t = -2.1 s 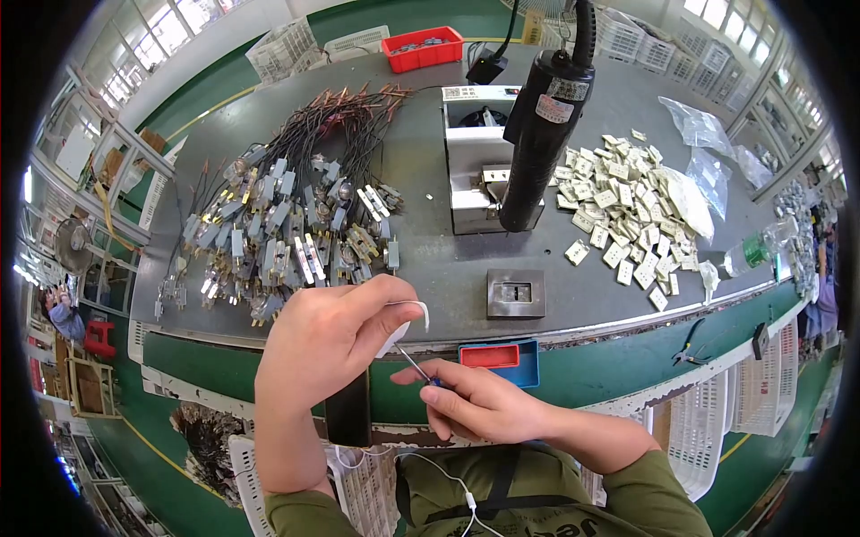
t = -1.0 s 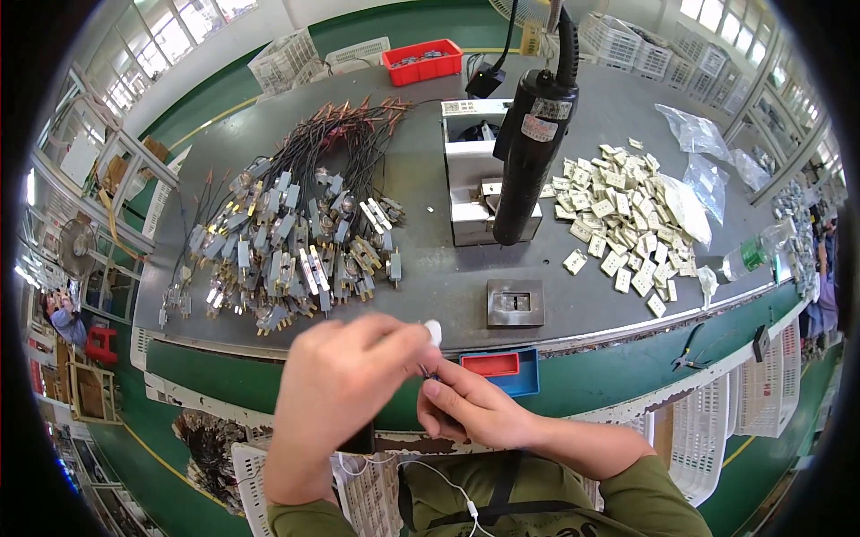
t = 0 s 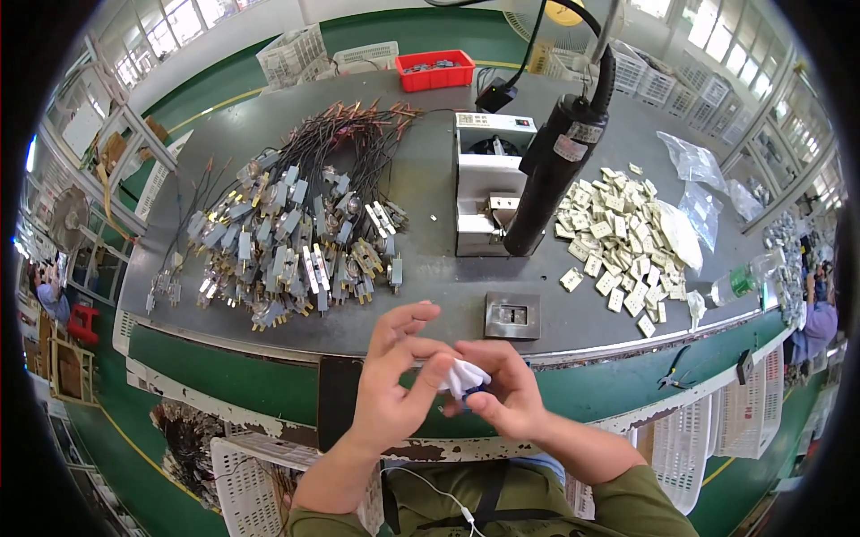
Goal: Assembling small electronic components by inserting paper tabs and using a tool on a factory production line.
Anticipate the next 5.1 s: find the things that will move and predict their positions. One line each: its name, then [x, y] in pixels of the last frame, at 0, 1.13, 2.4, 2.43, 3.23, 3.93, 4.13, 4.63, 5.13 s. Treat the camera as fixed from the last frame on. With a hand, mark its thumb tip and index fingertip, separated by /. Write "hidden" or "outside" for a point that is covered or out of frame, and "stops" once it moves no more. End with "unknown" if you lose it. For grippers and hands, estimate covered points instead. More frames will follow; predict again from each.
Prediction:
white cloth wipe: [464, 376] [497, 342] [506, 350] [508, 348] [509, 375] [510, 378] [481, 400] [467, 407] [459, 412]
small blue-handled screwdriver: [474, 392] hidden hidden hidden [526, 374] [548, 375] [526, 396] [505, 410] hidden
grey component with brass contacts and black wire: hidden hidden [294, 350] [271, 364] [351, 426] [401, 412] [416, 411] [424, 420] [425, 418]
left hand: [459, 369]/[455, 361] [413, 336]/[405, 309] [310, 326]/[306, 320] [286, 340]/[281, 337] [352, 461]/[320, 406] [414, 436]/[383, 396] [427, 435]/[397, 392] [434, 443]/[410, 402] [432, 444]/[411, 398]
right hand: [466, 407]/[461, 351] [497, 351]/[498, 346] [509, 358]/[509, 353] [511, 357]/[511, 353] [514, 379]/[516, 370] [520, 384]/[518, 373] [499, 411]/[490, 397] [487, 415]/[466, 402] [485, 422]/[461, 408]

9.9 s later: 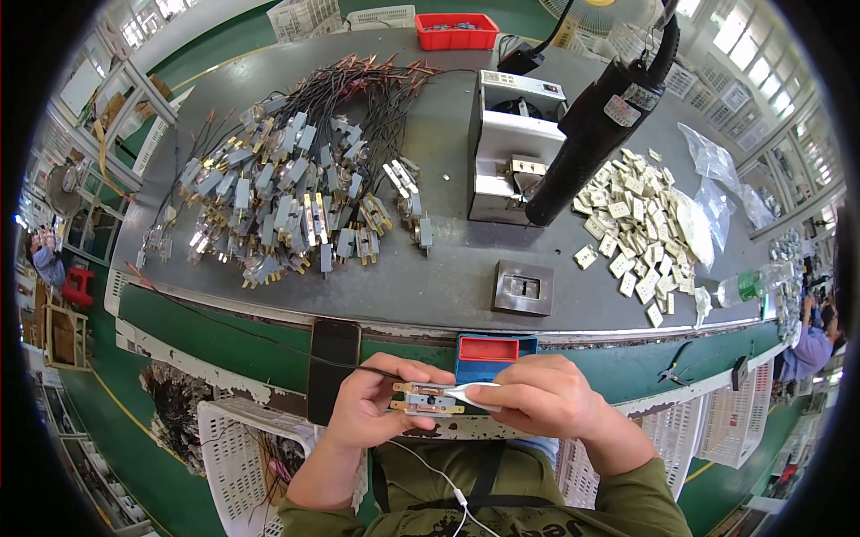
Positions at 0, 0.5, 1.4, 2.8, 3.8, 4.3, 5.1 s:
white cloth wipe: [466, 391] [467, 389] [466, 409] [468, 397] [468, 398] [468, 399] [556, 353]
grey component with brass contacts and black wire: [427, 400] [428, 398] [428, 394] [429, 388] [428, 390] [428, 390] [169, 383]
left hand: [433, 431]/[416, 375] [433, 428]/[416, 373] [436, 425]/[413, 372] [435, 417]/[415, 368] [436, 420]/[417, 371] [437, 421]/[417, 372] [173, 391]/[164, 377]
right hand: [496, 408]/[473, 390] [497, 404]/[476, 390] [493, 421]/[469, 404] [497, 413]/[473, 394] [498, 416]/[474, 397] [496, 412]/[472, 396] [560, 357]/[560, 354]

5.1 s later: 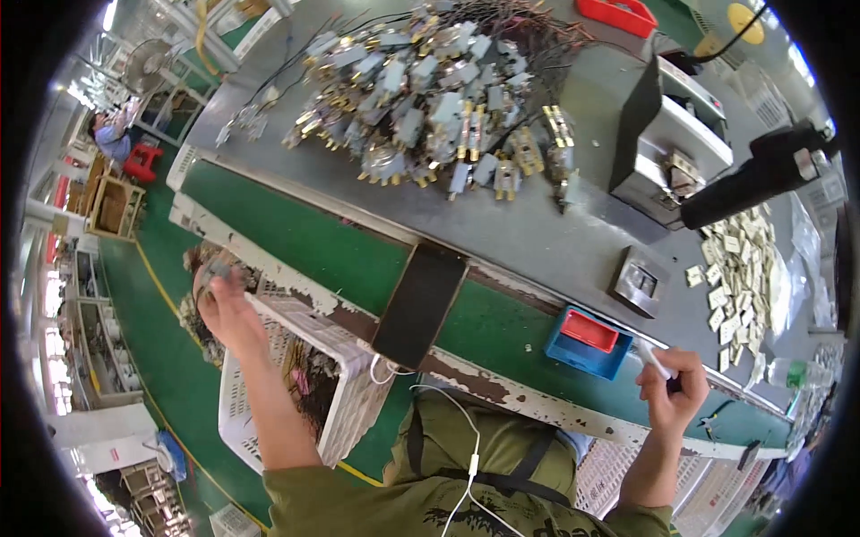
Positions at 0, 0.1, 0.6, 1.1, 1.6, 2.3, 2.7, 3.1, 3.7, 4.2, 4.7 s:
white cloth wipe: [652, 358] [650, 341] [601, 340] [613, 336] [628, 336] [633, 305] [605, 277] [623, 312] [642, 297] [641, 289] [648, 297]
small blue-handled screwdriver: [672, 383] [665, 367] [625, 366] [636, 363] [636, 358] [644, 358] [662, 346] [669, 332] [686, 321] [704, 309] [715, 312]
left hand: [217, 283]/[211, 265] [232, 332]/[233, 324] [274, 274]/[266, 265] [551, 212]/[578, 188] [611, 360]/[641, 321] [613, 286]/[617, 274] [604, 268]/[608, 256] [613, 302]/[618, 290] [609, 287]/[621, 278] [599, 264]/[606, 261] [609, 267]/[610, 261]
right hand: [653, 364]/[656, 361] [646, 351]/[650, 346] [605, 353]/[612, 341] [609, 353]/[618, 334] [599, 344]/[656, 278] [620, 355]/[627, 329] [651, 350]/[648, 341] [630, 329]/[642, 314] [657, 312]/[660, 310] [687, 298]/[684, 295] [700, 305]/[696, 303]

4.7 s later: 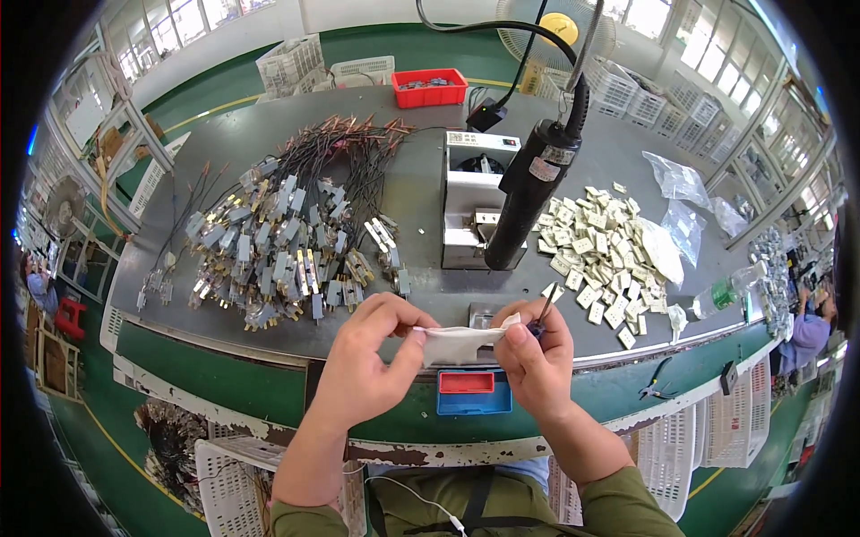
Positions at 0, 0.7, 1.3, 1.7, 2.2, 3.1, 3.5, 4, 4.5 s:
white cloth wipe: [461, 344] [435, 326] [396, 356] [411, 339] [403, 326] [398, 328] [415, 325] [433, 345] [433, 356]
small blue-handled screwdriver: [536, 325] [467, 349] [454, 334] [503, 316] [489, 319] [401, 376] [401, 369] [417, 375] [433, 381]
left hand: [416, 337]/[419, 331] [418, 319]/[404, 322] [397, 320]/[388, 325] [395, 318]/[378, 313] [397, 324]/[385, 315] [398, 308]/[386, 300] [404, 324]/[398, 312] [411, 377]/[400, 338] [418, 360]/[416, 351]
right hand: [513, 328]/[516, 327] [446, 353]/[439, 337] [427, 340]/[426, 325] [463, 329]/[475, 324] [464, 328]/[464, 320] [406, 383]/[376, 383] [409, 374]/[376, 377] [434, 372]/[410, 356] [447, 388]/[458, 341]

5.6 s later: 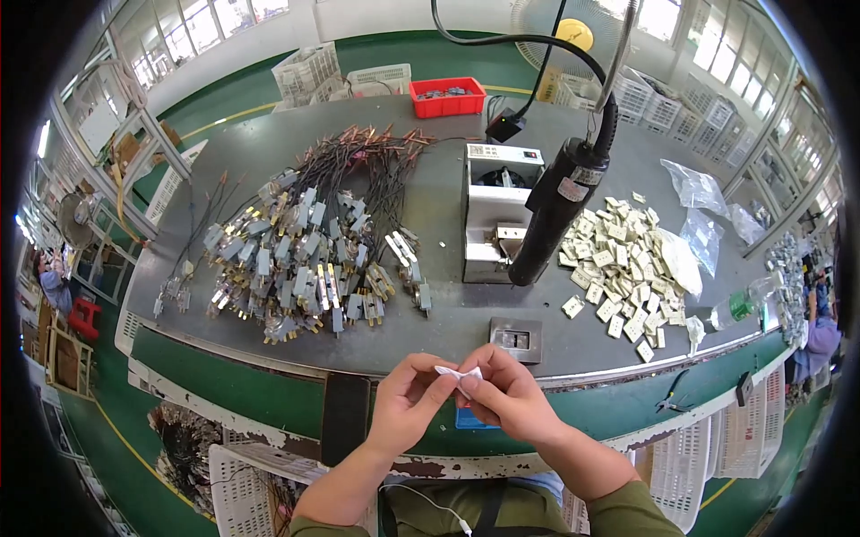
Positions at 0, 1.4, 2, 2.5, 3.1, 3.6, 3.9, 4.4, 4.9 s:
white cloth wipe: [458, 375] [497, 367] [508, 396] [506, 393] [505, 399] [466, 422] stops
small blue-handled screwdriver: hidden hidden [546, 392] [519, 392] [544, 395] [507, 416] [502, 422] stops
grey component with brass contacts and black wire: [379, 281] [387, 372] [449, 482] [410, 434] [419, 424] [429, 429] [430, 431] [432, 431] hidden
left hand: [451, 383]/[450, 369] [372, 356]/[396, 342] [461, 515]/[466, 468] [424, 464]/[396, 426] [430, 450]/[407, 413] [440, 455]/[417, 416] stops
right hand: [465, 382]/[462, 374] [508, 375]/[502, 366] [525, 396]/[523, 389] [513, 397]/[512, 389] [518, 408]/[515, 397] [484, 426]/[475, 416] [481, 430]/[472, 420] stops

